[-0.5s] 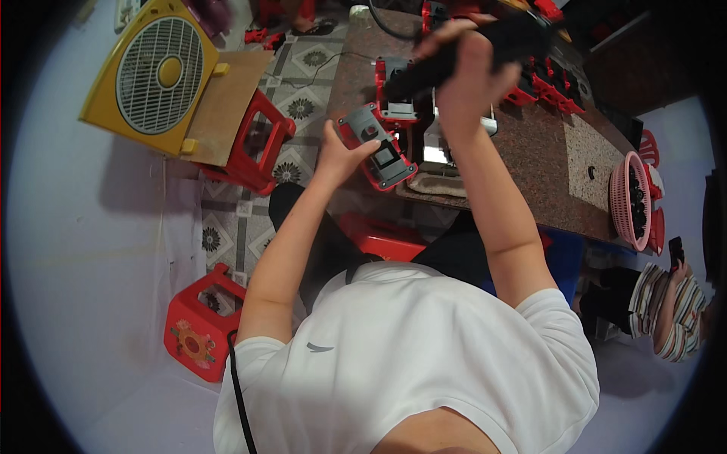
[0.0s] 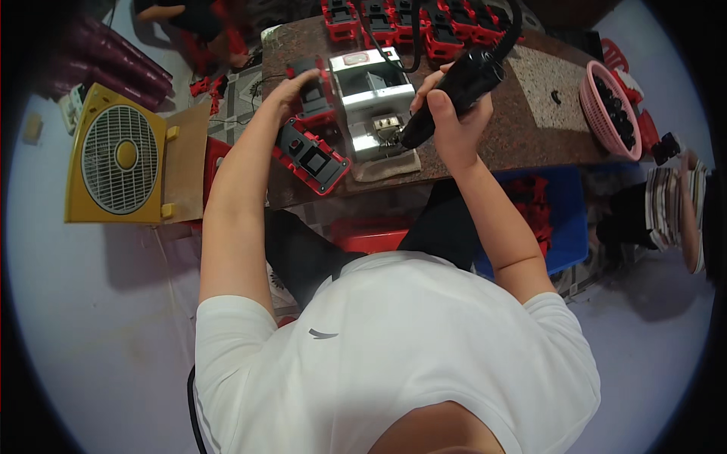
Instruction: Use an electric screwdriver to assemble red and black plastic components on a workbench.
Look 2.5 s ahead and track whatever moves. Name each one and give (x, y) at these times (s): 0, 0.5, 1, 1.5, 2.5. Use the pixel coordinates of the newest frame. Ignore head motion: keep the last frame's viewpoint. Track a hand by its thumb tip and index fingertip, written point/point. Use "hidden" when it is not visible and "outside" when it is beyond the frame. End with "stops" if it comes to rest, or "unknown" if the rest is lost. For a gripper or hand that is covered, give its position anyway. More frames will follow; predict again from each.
black electric screwdriver: (452, 95) (428, 95) (426, 93) (422, 94) (352, 98)
red and black plastic component: (310, 157) (331, 151) (315, 107) (309, 106) (309, 106)
red and black plastic component: (311, 93) (307, 144) (283, 109) (296, 154) (276, 171)
left hand: (313, 66)/(314, 75) (258, 128)/(281, 118) (239, 100)/(259, 89) (289, 148)/(278, 147) (297, 152)/(284, 145)
right hand: (428, 90)/(439, 67) (401, 92)/(421, 73) (396, 90)/(417, 73) (397, 86)/(414, 74) (326, 99)/(335, 77)

